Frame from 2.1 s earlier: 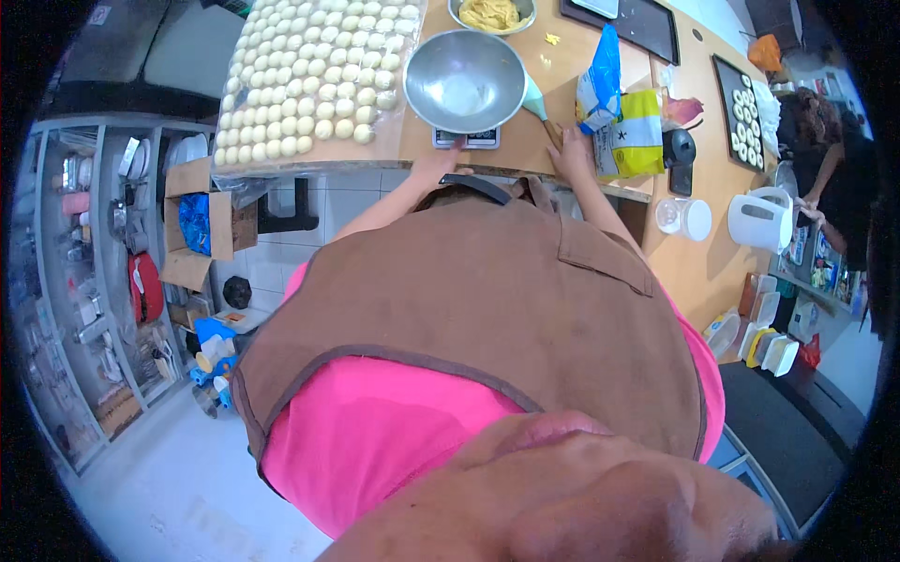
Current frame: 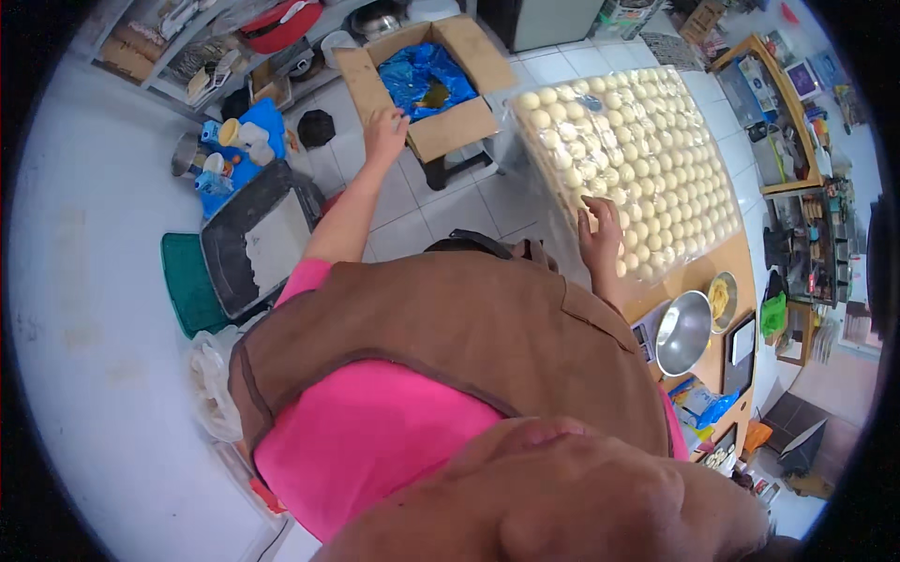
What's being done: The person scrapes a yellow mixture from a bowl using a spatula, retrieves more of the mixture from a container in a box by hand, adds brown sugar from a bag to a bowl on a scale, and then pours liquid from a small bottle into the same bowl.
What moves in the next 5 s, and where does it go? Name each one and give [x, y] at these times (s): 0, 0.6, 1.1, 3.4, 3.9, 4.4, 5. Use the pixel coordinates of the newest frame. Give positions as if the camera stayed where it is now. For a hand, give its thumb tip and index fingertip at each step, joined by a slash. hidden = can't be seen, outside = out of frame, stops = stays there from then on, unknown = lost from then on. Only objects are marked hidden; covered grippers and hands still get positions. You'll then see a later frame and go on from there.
green spatula with wooden handle: hidden hidden hidden [414, 109] [421, 121] [448, 112] [437, 96]
left hand: [407, 115]/[400, 110] [428, 95]/[416, 90] [397, 97]/[386, 98] [381, 117]/[380, 122] stops
right hand: [583, 209]/[587, 197] [521, 108]/[519, 97] [448, 93]/[448, 92] [405, 112]/[412, 110] [416, 138]/[418, 137] [446, 117]/[450, 120] [464, 130]/[473, 124]

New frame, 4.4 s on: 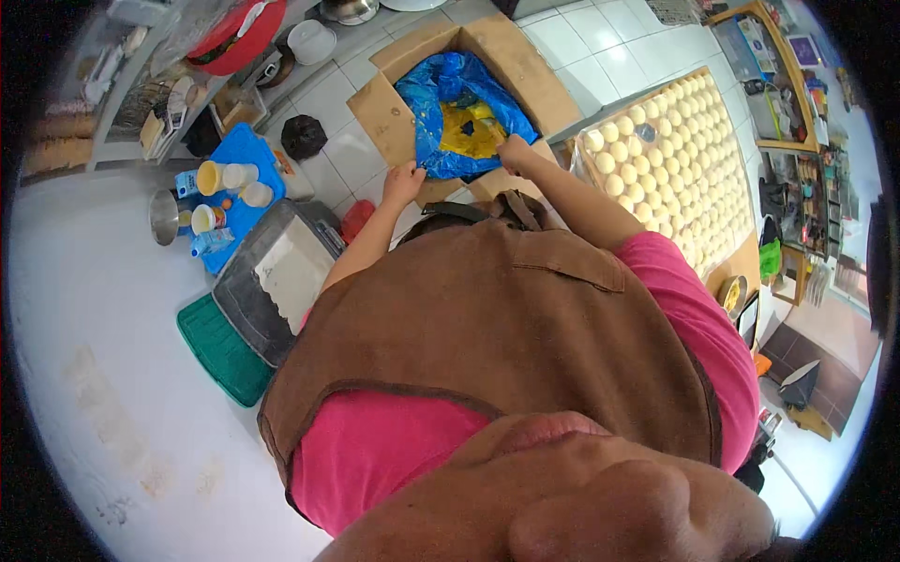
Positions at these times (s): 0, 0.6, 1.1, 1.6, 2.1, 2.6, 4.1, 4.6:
green spatula with wooden handle: [496, 146] [504, 154] [662, 242] [712, 381] [707, 372] [700, 367] [494, 132] [491, 99]
left hand: [424, 165]/[420, 166] [419, 166]/[413, 168] [436, 133]/[411, 125] [622, 220]/[626, 201] [606, 230]/[609, 214] [603, 235]/[607, 221] [414, 118]/[398, 115] [431, 96]/[416, 92]
right hand: [494, 151]/[501, 157] [544, 202]/[549, 189] [639, 294]/[646, 289] [691, 393]/[688, 391] [683, 386]/[676, 388] [676, 384]/[670, 387] [527, 155]/[525, 142] [515, 130]/[513, 114]

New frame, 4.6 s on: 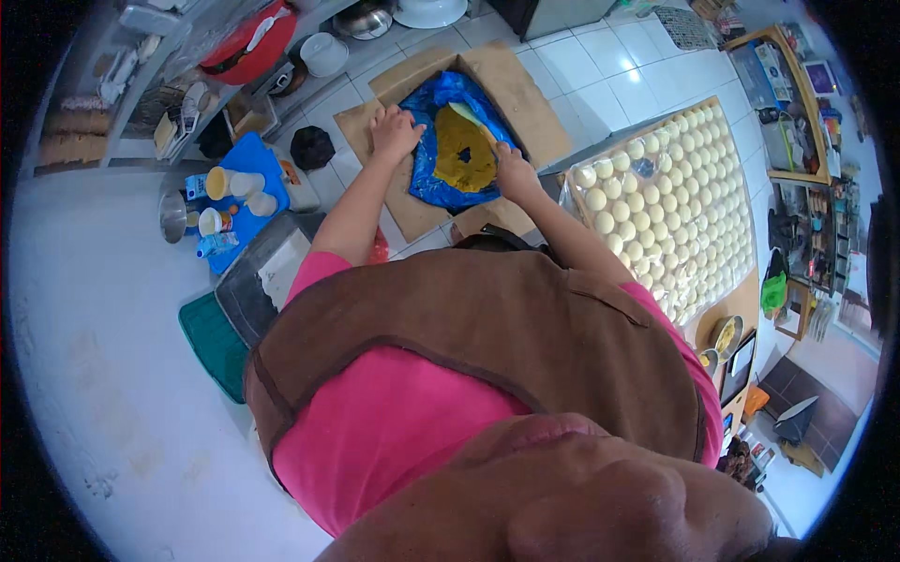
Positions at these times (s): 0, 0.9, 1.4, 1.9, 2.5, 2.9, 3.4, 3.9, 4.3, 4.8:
green spatula with wooden handle: [482, 131] [490, 153] [502, 140] [498, 150] [501, 165] [498, 172] [498, 170] [608, 211] [703, 362] [693, 416]
left hand: [424, 125]/[410, 120] [464, 59]/[455, 56] [424, 83]/[405, 67] [399, 157]/[360, 139] [399, 157]/[360, 141] unknown
right hand: [505, 163]/[505, 146] [509, 178]/[507, 170] [519, 161]/[520, 162] [519, 164]/[521, 162] [533, 176]/[537, 165] [521, 170]/[535, 174] [550, 183]/[532, 182] [649, 274]/[625, 245] [677, 411]/[682, 385] [666, 435]/[670, 433]

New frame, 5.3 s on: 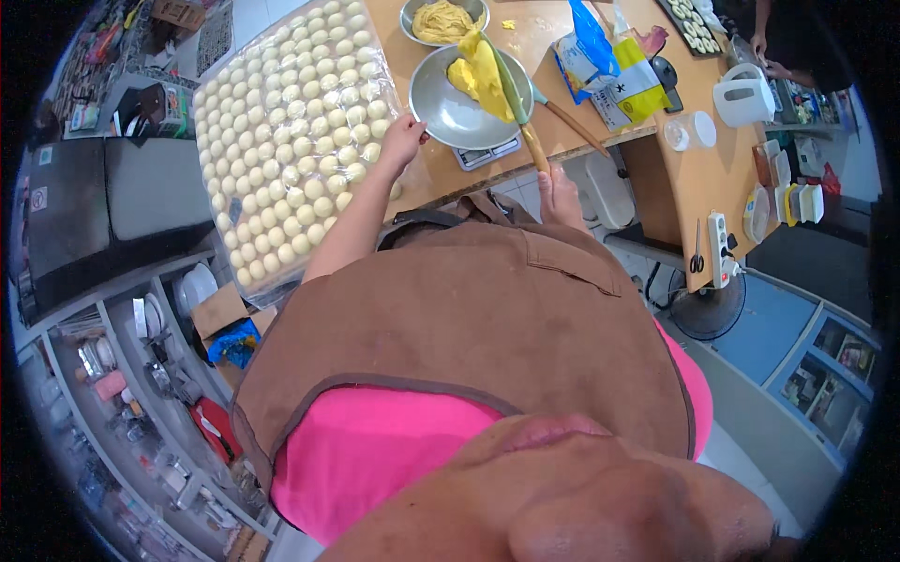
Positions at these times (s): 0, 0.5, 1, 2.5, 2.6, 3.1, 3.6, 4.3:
green spatula with wooden handle: [520, 118] [494, 112] [504, 111] [465, 93] [398, 110] [255, 353] [251, 349] hidden
left hand: [425, 118]/[425, 127] [425, 117]/[425, 126] [423, 118]/[423, 125] [236, 239]/[221, 248] [239, 260]/[223, 270] [297, 396]/[288, 405] [295, 403]/[287, 409] [304, 220]/[283, 211]
right hand: [537, 170]/[543, 173] [532, 157]/[539, 163] [532, 167]/[542, 175] [505, 141]/[506, 159] [453, 150]/[457, 166] [274, 331]/[264, 320] [262, 351]/[253, 341] [518, 170]/[521, 154]

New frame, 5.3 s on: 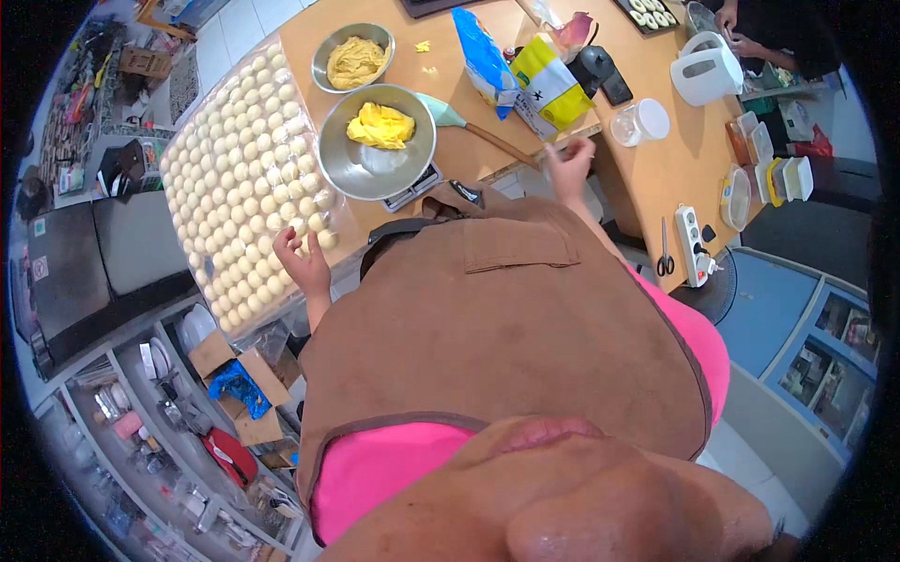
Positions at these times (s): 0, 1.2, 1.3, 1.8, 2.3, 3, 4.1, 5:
yellow and white brown sugar bag: [548, 89] [554, 103] [563, 110] [582, 117] [302, 182] [263, 188] [260, 184] [262, 175]
left hand: [313, 230]/[291, 224] [323, 232]/[302, 225] [325, 224]/[303, 217] [358, 187]/[350, 159] [280, 252]/[302, 170] [256, 253]/[260, 195] [229, 244]/[254, 185] [230, 245]/[240, 197]
right hand: [547, 146]/[576, 130] [593, 87]/[582, 86] [607, 90]/[594, 92] [690, 101]/[668, 85] [344, 88]/[339, 96] [322, 137]/[313, 124] [338, 134]/[325, 145] [501, 116]/[498, 138]

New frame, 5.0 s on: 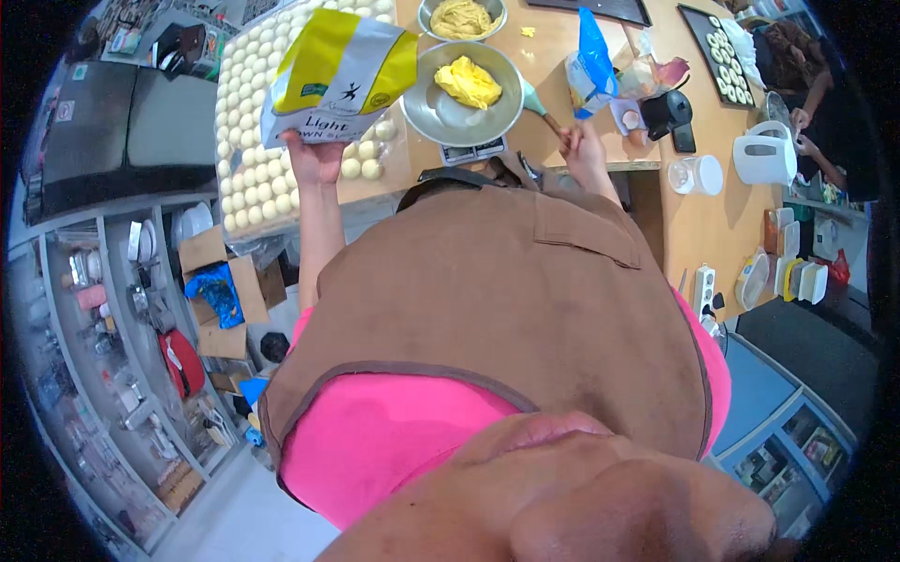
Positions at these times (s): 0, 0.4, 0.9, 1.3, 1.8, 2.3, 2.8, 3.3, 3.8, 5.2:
yellow and white brown sugar bag: [339, 80] [351, 83] [368, 77] [382, 70] [390, 64] [409, 64] [413, 62] [412, 55] [400, 60] [416, 69]
left hand: [282, 132]/[306, 93] [308, 126]/[312, 99] [331, 107]/[316, 89] [354, 94]/[345, 79] [366, 88]/[348, 71] [385, 86]/[347, 63] [387, 80]/[348, 54] [384, 72]/[349, 56] [373, 76]/[334, 62] [385, 81]/[346, 60]
right hand: [579, 116]/[570, 133] [561, 117]/[568, 104] [456, 42]/[448, 31] [471, 35]/[465, 31] [479, 32]/[477, 27] [467, 53]/[461, 31] [457, 62]/[444, 36] [455, 53]/[450, 34] [461, 54]/[451, 27] [454, 81]/[437, 30]

